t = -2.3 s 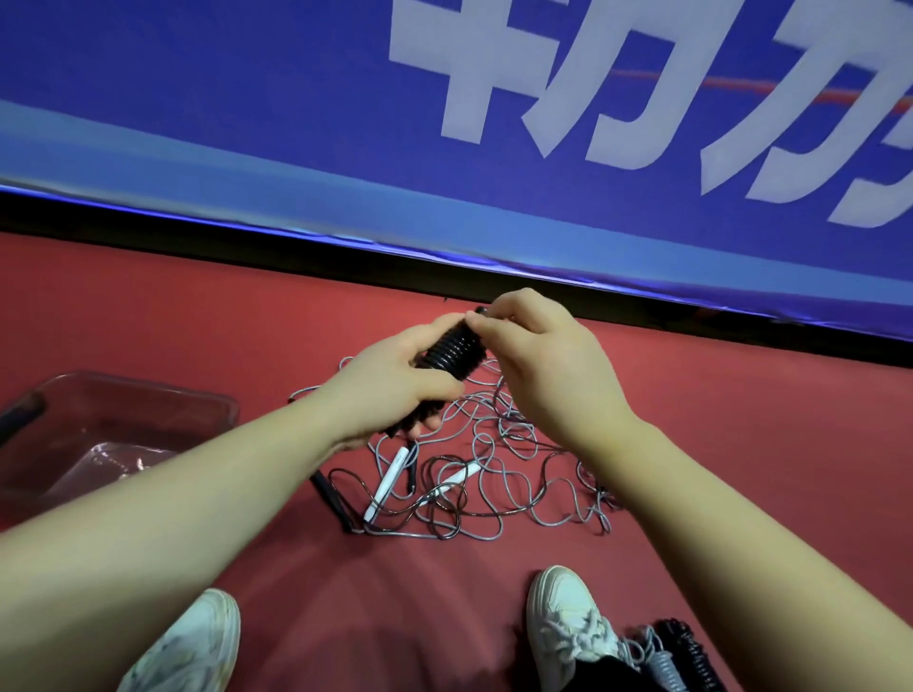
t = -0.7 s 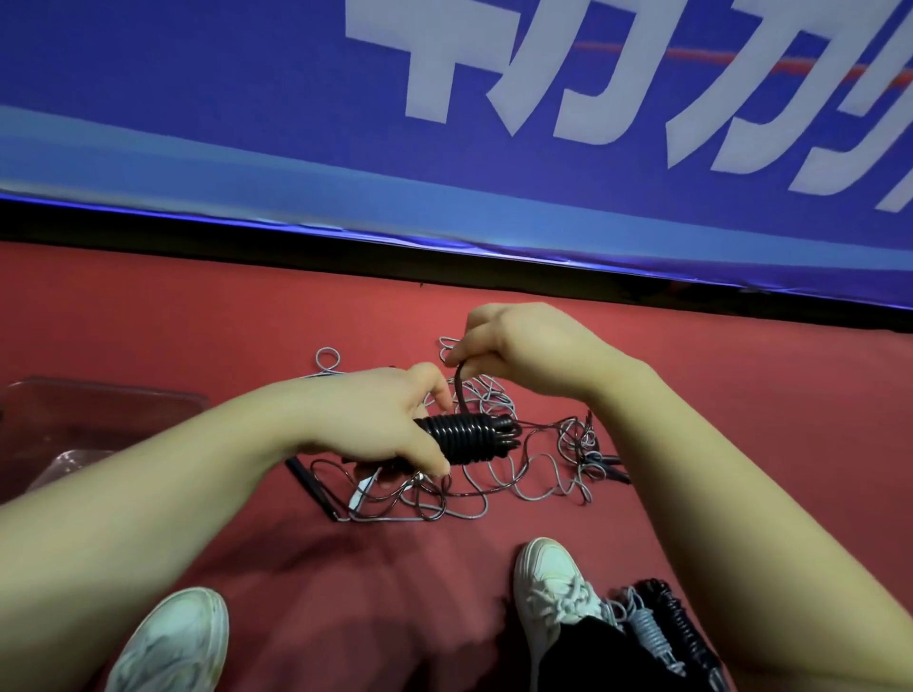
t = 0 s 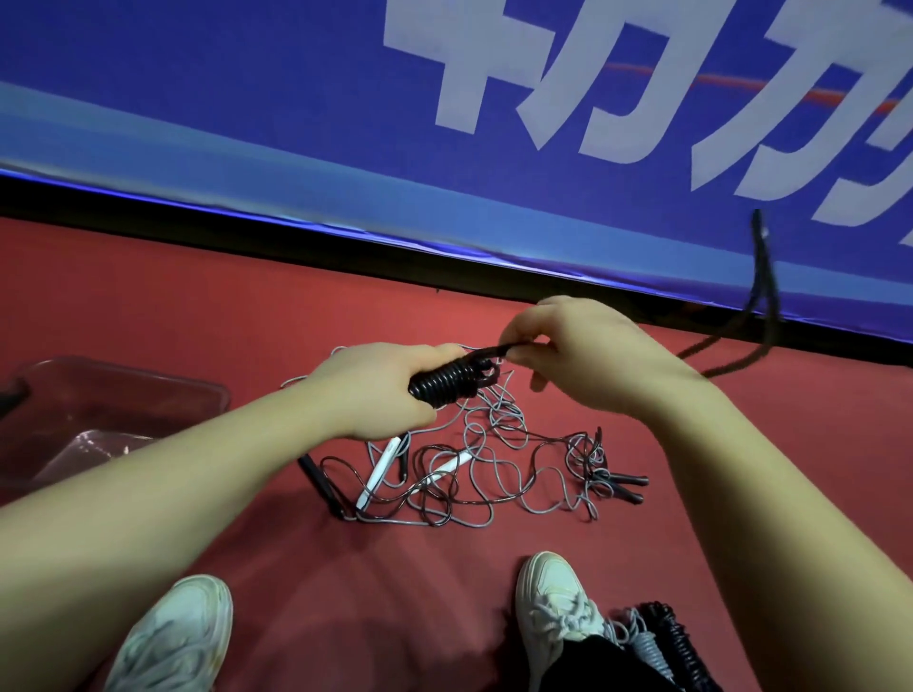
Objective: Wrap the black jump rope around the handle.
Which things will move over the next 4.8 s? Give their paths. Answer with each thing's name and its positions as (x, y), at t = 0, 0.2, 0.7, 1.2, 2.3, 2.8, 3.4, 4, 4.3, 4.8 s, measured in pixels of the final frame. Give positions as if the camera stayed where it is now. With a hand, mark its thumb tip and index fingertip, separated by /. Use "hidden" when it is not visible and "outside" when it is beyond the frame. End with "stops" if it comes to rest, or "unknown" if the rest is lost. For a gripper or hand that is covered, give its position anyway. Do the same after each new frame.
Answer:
black jump rope: (447, 381) (435, 316) (400, 282) (458, 459) (405, 326) (470, 455) (463, 373) (442, 299) (444, 308) (452, 301)
left hand: (434, 405)/(486, 347) (436, 354)/(462, 266) (410, 332)/(437, 234) (434, 493)/(438, 435) (422, 353)/(431, 302) (477, 487)/(497, 440) (479, 396)/(482, 312) (472, 327)/(453, 244) (465, 339)/(464, 260) (463, 333)/(486, 255)
right hand: (504, 346)/(493, 347) (513, 315)/(490, 278) (486, 340)/(460, 336) (448, 379)/(447, 368) (484, 349)/(469, 362) (495, 436)/(481, 433) (488, 324)/(476, 309) (502, 264)/(494, 251) (490, 286)/(483, 276) (493, 269)/(512, 284)

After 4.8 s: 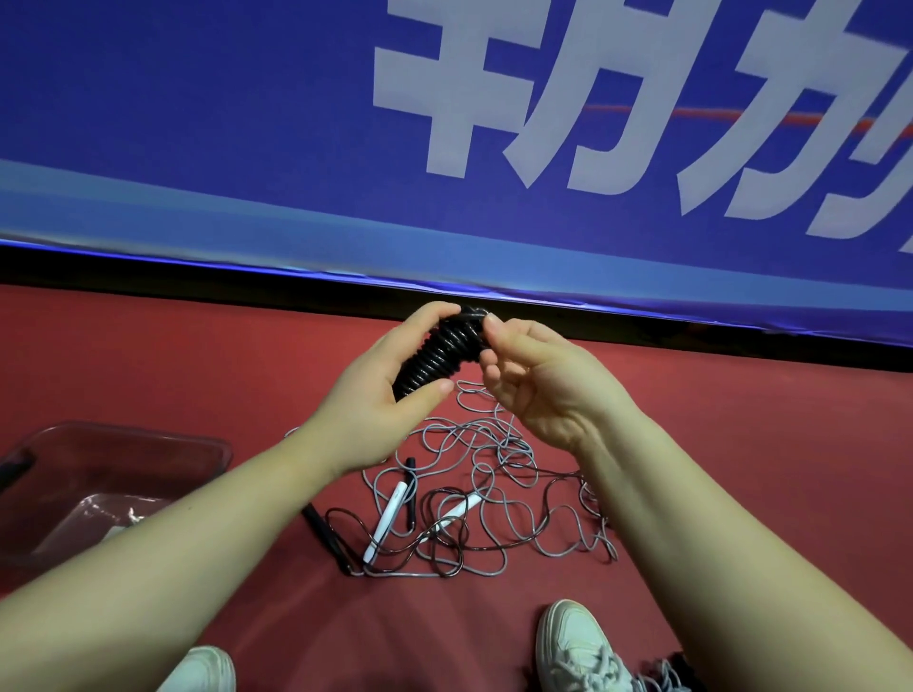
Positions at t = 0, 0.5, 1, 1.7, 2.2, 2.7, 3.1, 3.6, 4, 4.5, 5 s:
black jump rope: (439, 354) (440, 358) (432, 374) (434, 373) (439, 375) (429, 381) (418, 315) (427, 335) (419, 344) (394, 348) (377, 314)
left hand: (452, 386)/(470, 307) (459, 386)/(471, 284) (427, 310)/(432, 313) (418, 325)/(402, 330) (430, 334)/(398, 339) (448, 345)/(433, 285) (436, 326)/(436, 263) (440, 352)/(454, 281) (446, 350)/(459, 312) (424, 340)/(440, 310) (413, 299)/(431, 279)
right hand: (479, 320)/(498, 333) (466, 313)/(479, 301) (450, 311)/(465, 303) (437, 315)/(448, 295) (441, 324)/(457, 307) (457, 318)/(455, 295) (458, 301)/(458, 290) (460, 309)/(469, 300) (451, 322)/(458, 316) (433, 328)/(428, 307) (426, 296)/(429, 278)

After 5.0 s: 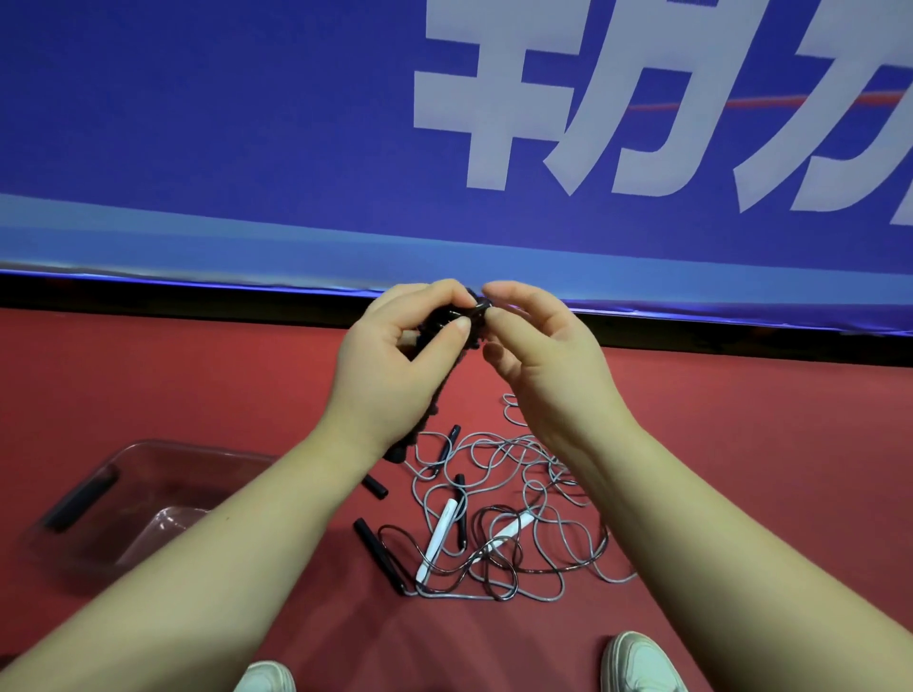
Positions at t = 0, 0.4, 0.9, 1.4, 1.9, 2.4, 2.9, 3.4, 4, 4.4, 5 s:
black jump rope: (432, 335) (422, 322) (437, 336) (432, 365) (429, 408) (446, 396) (481, 369) (555, 408) (781, 621) outside outside
left hand: (468, 320)/(487, 299) (456, 309)/(477, 306) (470, 327)/(484, 286) (471, 344)/(466, 323) (448, 316)/(436, 308) (498, 345)/(468, 303) (484, 383)/(491, 345) (540, 394)/(562, 385) (725, 595)/(728, 582) outside outside
right hand: (479, 315)/(484, 297) (473, 307)/(477, 304) (475, 329)/(488, 303) (471, 359)/(489, 336) (470, 345)/(483, 324) (499, 332)/(504, 310) (529, 325)/(492, 288) (580, 363)/(568, 323) (727, 548)/(720, 517) outside outside

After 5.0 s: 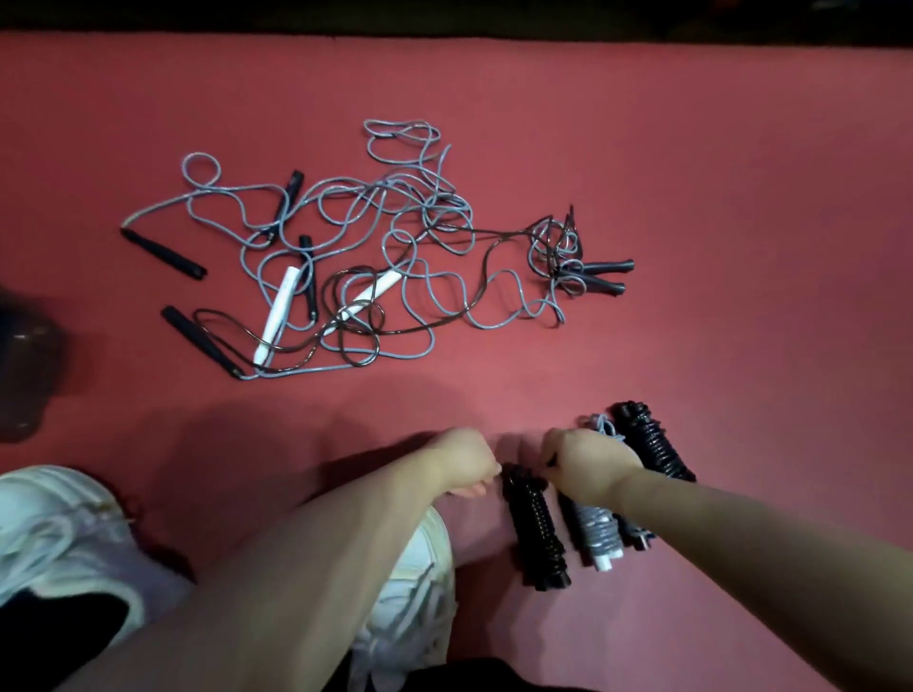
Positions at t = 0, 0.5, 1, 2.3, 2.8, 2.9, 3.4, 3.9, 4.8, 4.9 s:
black jump rope with dark brown cord: (357, 311) (357, 311) (347, 291) (338, 308) (251, 150) (155, 7) hidden hidden hidden outside
gray jump rope with black handles: (200, 341) (200, 341) (180, 362) (149, 420) stops
left hand: (491, 466)/(497, 476) (239, 363)/(236, 332) (208, 352)/(228, 348) (260, 330)/(264, 316) outside outside unknown
right hand: (546, 462)/(543, 449) (403, 335)/(398, 314) (314, 346)/(305, 336) (357, 300)/(367, 303) unknown

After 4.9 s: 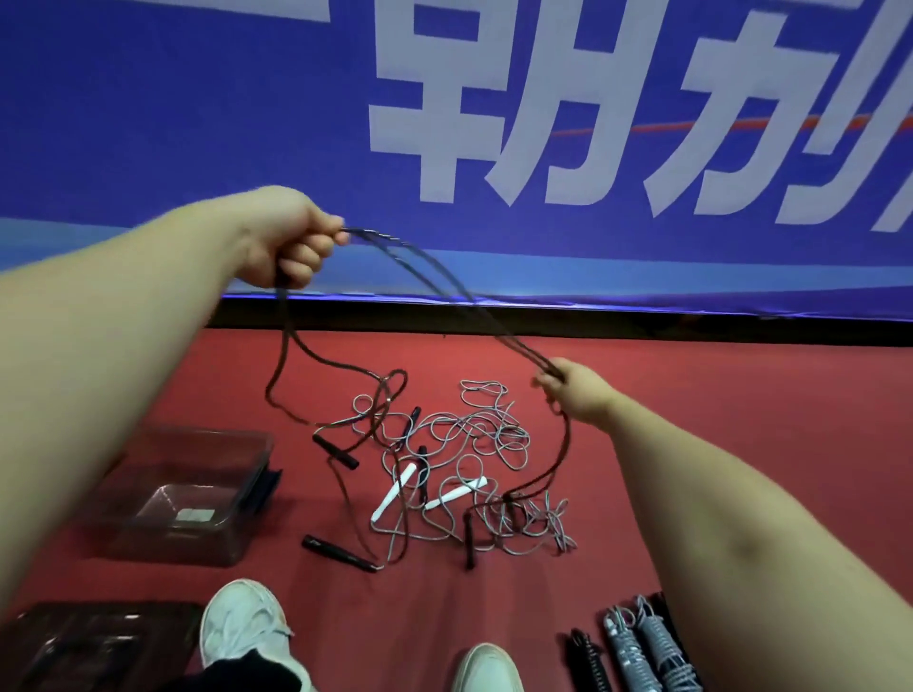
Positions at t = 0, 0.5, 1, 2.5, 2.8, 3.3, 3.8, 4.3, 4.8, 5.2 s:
black jump rope with dark brown cord: (442, 288) (451, 358) (454, 318) (401, 394) (399, 415) (425, 416) (413, 418) (411, 480) (365, 463) (413, 517)
left hand: (340, 227)/(342, 241) (440, 369)/(427, 336) (406, 311)/(402, 321) (374, 328)/(375, 352) (316, 435)/(316, 412) (416, 419)/(415, 434) (357, 395)/(354, 419) (413, 445)/(418, 440) (372, 432)/(384, 448) (407, 490)/(405, 485)
right hand: (536, 377)/(533, 386) (464, 337)/(468, 340) (560, 384)/(546, 347) (394, 471)/(377, 472) (449, 431)/(447, 445) (432, 421)/(445, 409) (472, 440)/(490, 445) (434, 475)/(449, 460) (469, 416)/(450, 413) (430, 501)/(401, 523)

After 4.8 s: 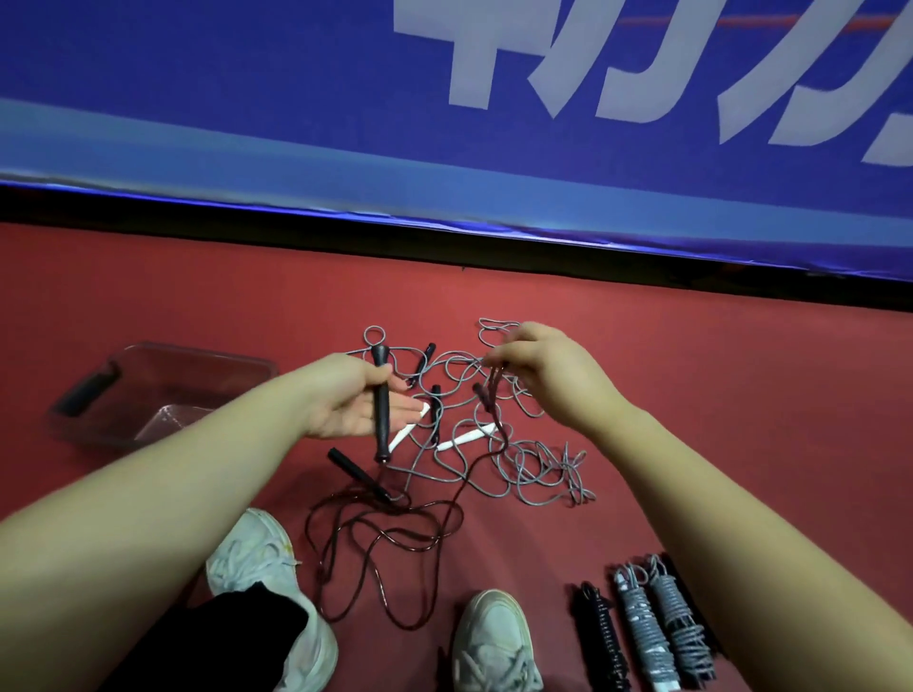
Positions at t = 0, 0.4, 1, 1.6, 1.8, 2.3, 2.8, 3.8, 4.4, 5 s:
black jump rope with dark brown cord: (382, 407) (438, 476) (397, 373) (411, 302) (424, 283) (435, 313) (422, 292) (416, 315) (401, 335) (395, 340)
left hand: (391, 372)/(404, 392) (429, 442)/(430, 439) (422, 329)/(418, 338) (410, 237)/(420, 241) (436, 250)/(452, 258) (453, 283)/(463, 284) (412, 239)/(419, 239) (420, 314)/(425, 310) (391, 290)/(416, 240) (388, 291)/(400, 288)
right hand: (504, 363)/(482, 358) (461, 463)/(425, 484) (476, 401)/(455, 420) (448, 247)/(460, 247) (434, 238)/(467, 238) (465, 236)/(465, 237) (447, 325)/(429, 333) (419, 286)/(426, 325) (444, 287)/(430, 310) (408, 287)/(395, 313)

